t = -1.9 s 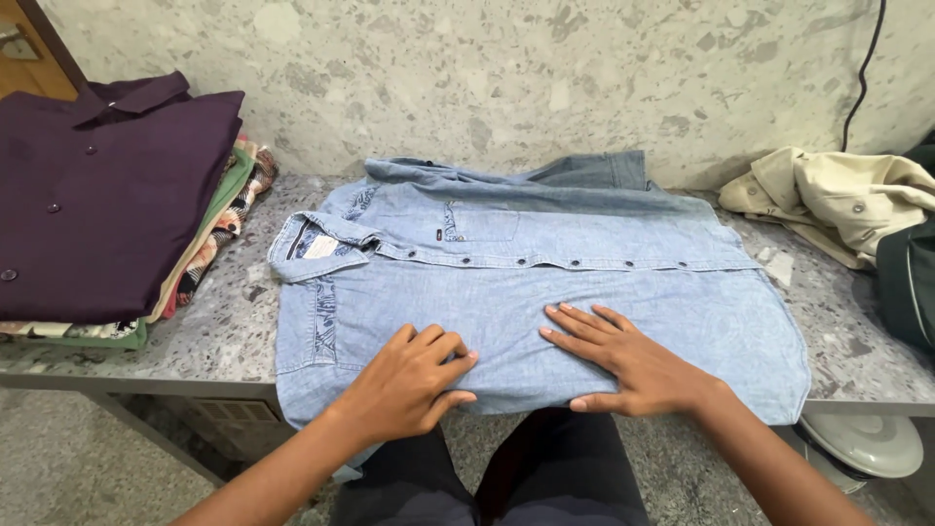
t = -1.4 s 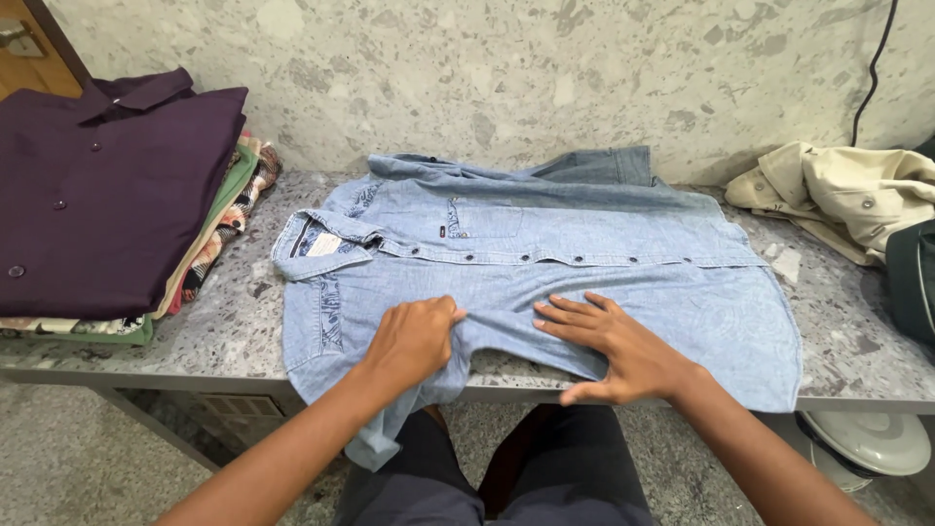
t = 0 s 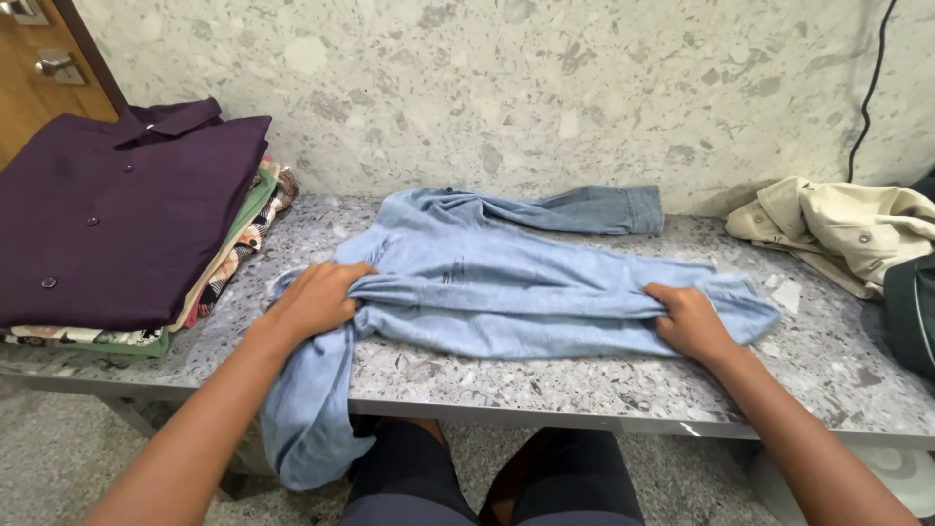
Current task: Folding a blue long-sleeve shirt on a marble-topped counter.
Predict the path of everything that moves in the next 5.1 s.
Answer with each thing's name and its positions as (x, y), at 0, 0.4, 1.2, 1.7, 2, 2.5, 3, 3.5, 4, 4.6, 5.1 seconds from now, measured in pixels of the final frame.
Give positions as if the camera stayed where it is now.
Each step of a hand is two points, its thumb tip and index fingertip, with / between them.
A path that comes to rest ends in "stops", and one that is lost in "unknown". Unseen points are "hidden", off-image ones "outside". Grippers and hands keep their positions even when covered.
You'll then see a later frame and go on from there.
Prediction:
light blue long-sleeve shirt: (511, 292) (521, 341) (531, 333) (528, 330) (529, 325) (525, 299) (503, 294) (495, 298) (514, 336) (523, 353) (537, 357)
left hand: (348, 295)/(373, 272) (316, 238)/(325, 236) (474, 299)/(443, 257) (513, 319)/(515, 297) (531, 454)/(541, 388) (506, 337)/(516, 325) (511, 383)/(513, 363) (474, 513)/outside (382, 336)/(362, 292) (398, 311)/(367, 315) (460, 243)/(454, 231)
right hand: (663, 314)/(643, 288) (766, 288)/(739, 281) (607, 286)/(620, 255) (616, 305)/(645, 273) (594, 334)/(596, 301) (620, 318)/(602, 308) (650, 310)/(615, 286) (673, 265)/(644, 252) (636, 271)/(659, 277) (621, 308)/(644, 292) (642, 242)/(665, 215)

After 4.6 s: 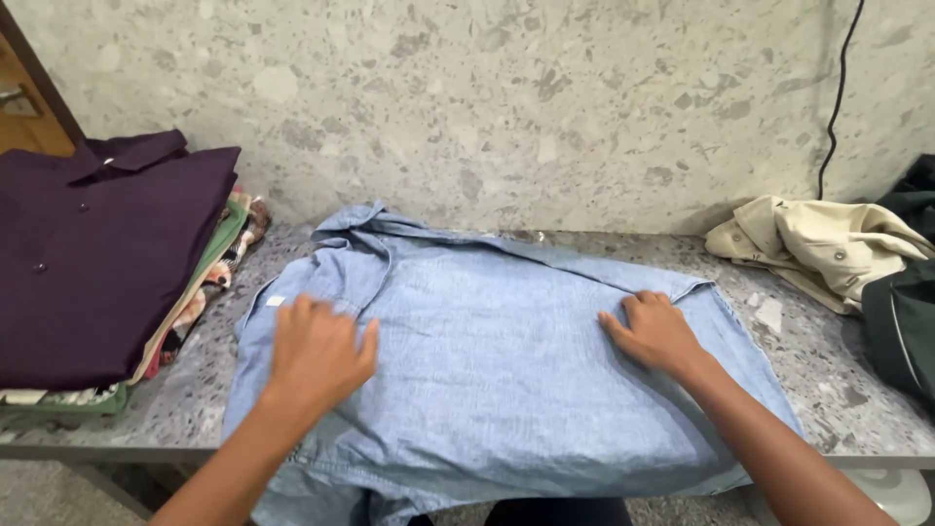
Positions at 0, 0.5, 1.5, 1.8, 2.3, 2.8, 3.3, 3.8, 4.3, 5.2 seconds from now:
light blue long-sleeve shirt: (504, 365) (519, 365) (497, 378) (490, 385) (453, 380) (465, 382) (465, 374) (473, 370) (483, 355) (511, 371)
left hand: (375, 330)/(343, 335) (438, 256)/(432, 243) (380, 211)/(359, 189) (373, 218)/(356, 221) (349, 182)/(348, 188) (351, 178)/(338, 191) (305, 240)/(319, 271) (333, 271)/(292, 267) (324, 291)/(294, 281) (407, 162)/(415, 180)
right hand: (599, 316)/(621, 299) (617, 250)/(639, 223) (595, 259)/(614, 250) (457, 219)/(450, 217) (369, 205)/(344, 198) (376, 204)/(381, 203) (367, 178)/(357, 182) (348, 168)/(353, 186) (476, 277)/(485, 261) (481, 277)/(485, 210)

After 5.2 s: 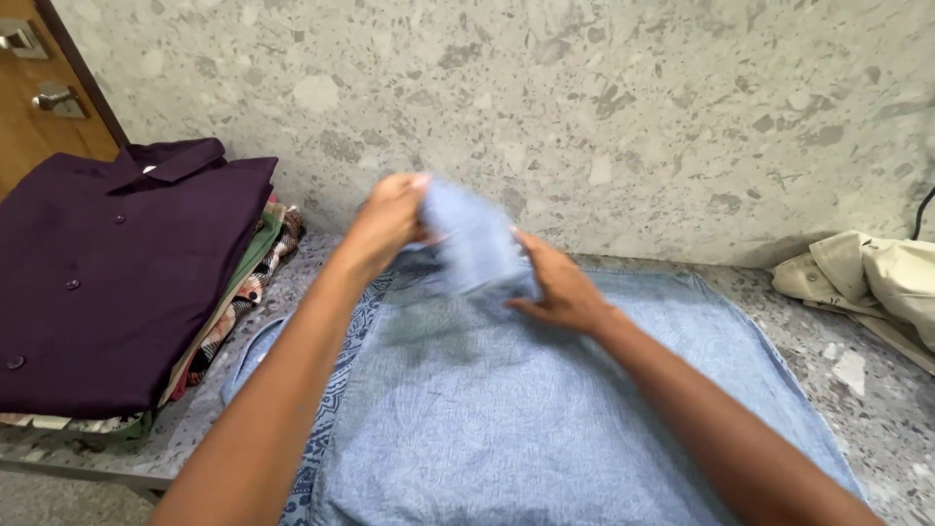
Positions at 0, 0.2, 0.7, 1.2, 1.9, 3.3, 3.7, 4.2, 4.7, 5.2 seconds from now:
light blue long-sleeve shirt: (533, 416) (518, 406) (506, 393) (505, 385) (511, 370) (530, 357) (524, 361) (515, 358) (499, 365) (511, 366)
left hand: (430, 178)/(438, 198) (454, 185)/(470, 190) (397, 273)/(389, 259) (396, 259)/(388, 237) (444, 275)/(432, 245) (483, 398)/(480, 345) (379, 372)/(360, 327) (341, 392)/(338, 358) (270, 414)/(237, 423) (254, 425)/(278, 362)
right hand: (506, 305)/(514, 232) (515, 203)/(552, 171) (592, 282)/(582, 262) (627, 261)/(627, 251) (636, 285)/(669, 263) (608, 408)/(623, 352) (650, 397)/(682, 363) (659, 393)/(708, 359) (270, 495)/(308, 468) (304, 453)/(321, 441)

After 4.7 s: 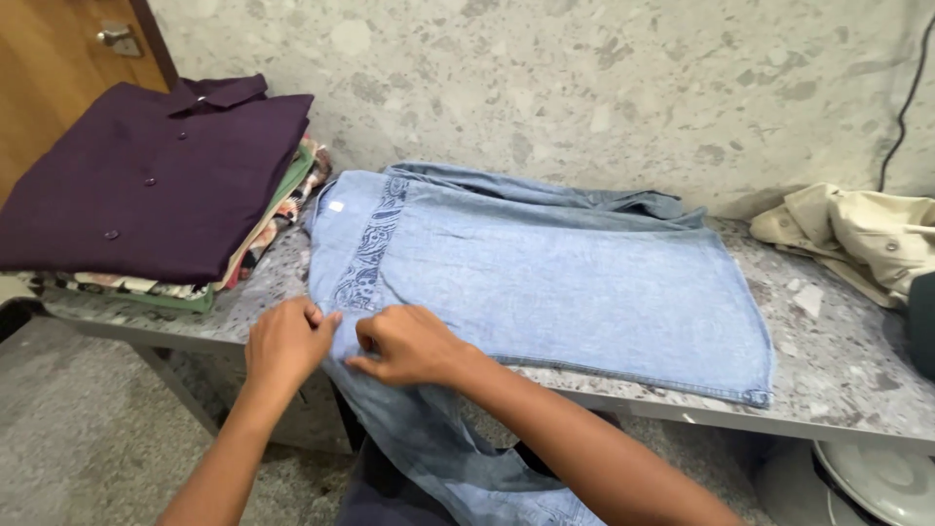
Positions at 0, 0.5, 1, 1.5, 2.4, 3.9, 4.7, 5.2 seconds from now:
left hand: (338, 316)/(309, 324) (328, 319)/(348, 272) (356, 307)/(363, 304) (368, 303)/(364, 304) (369, 296)/(365, 296) (400, 283)/(386, 292) (485, 371)/(464, 372) (433, 315)/(407, 323)
right hand: (348, 365)/(375, 352) (368, 346)/(380, 340) (398, 328)/(407, 309) (490, 336)/(486, 315) (743, 326)/(716, 320) (742, 305)/(743, 298) (745, 306)/(741, 322) (754, 326)/(763, 353)

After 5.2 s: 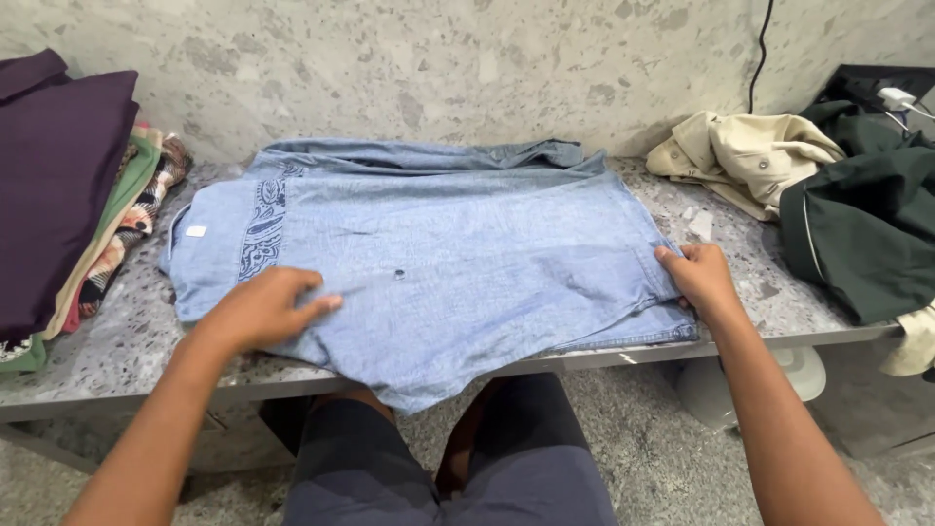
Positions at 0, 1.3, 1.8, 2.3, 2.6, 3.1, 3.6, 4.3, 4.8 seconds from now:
light blue long-sleeve shirt: (438, 260) (436, 255) (430, 258) (427, 251) (431, 251) (441, 253) (436, 262) (441, 250) (438, 232)
left hand: (338, 304)/(310, 319) (311, 318)/(295, 278) (323, 405)/(393, 337) (366, 364)/(372, 341) (413, 349)/(389, 330) (391, 391)/(409, 324) (402, 430)/(413, 376) (307, 278)/(290, 242) (346, 254)/(328, 227)
right hand: (655, 254)/(666, 278) (573, 260)/(609, 226) (623, 273)/(625, 251) (660, 247)/(658, 236) (677, 207)/(679, 196) (658, 257)/(657, 255) (625, 253)/(642, 253) (580, 235)/(598, 206) (622, 236)/(639, 220)

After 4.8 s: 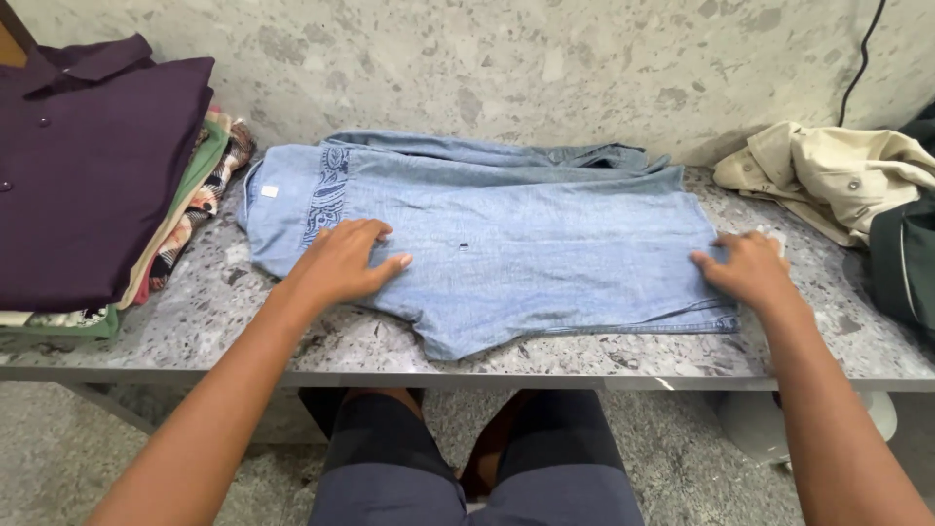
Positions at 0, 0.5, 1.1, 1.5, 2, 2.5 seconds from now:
left hand: (403, 259)/(386, 230) (370, 231)/(356, 241) (359, 264)/(346, 270) (359, 268)/(340, 272) (488, 361)/(441, 333) (454, 387)/(430, 381)
right hand: (690, 259)/(710, 243) (742, 206)/(755, 202) (728, 192)/(733, 197) (701, 243)/(705, 250) (708, 239)/(720, 238) (743, 232)/(752, 230)

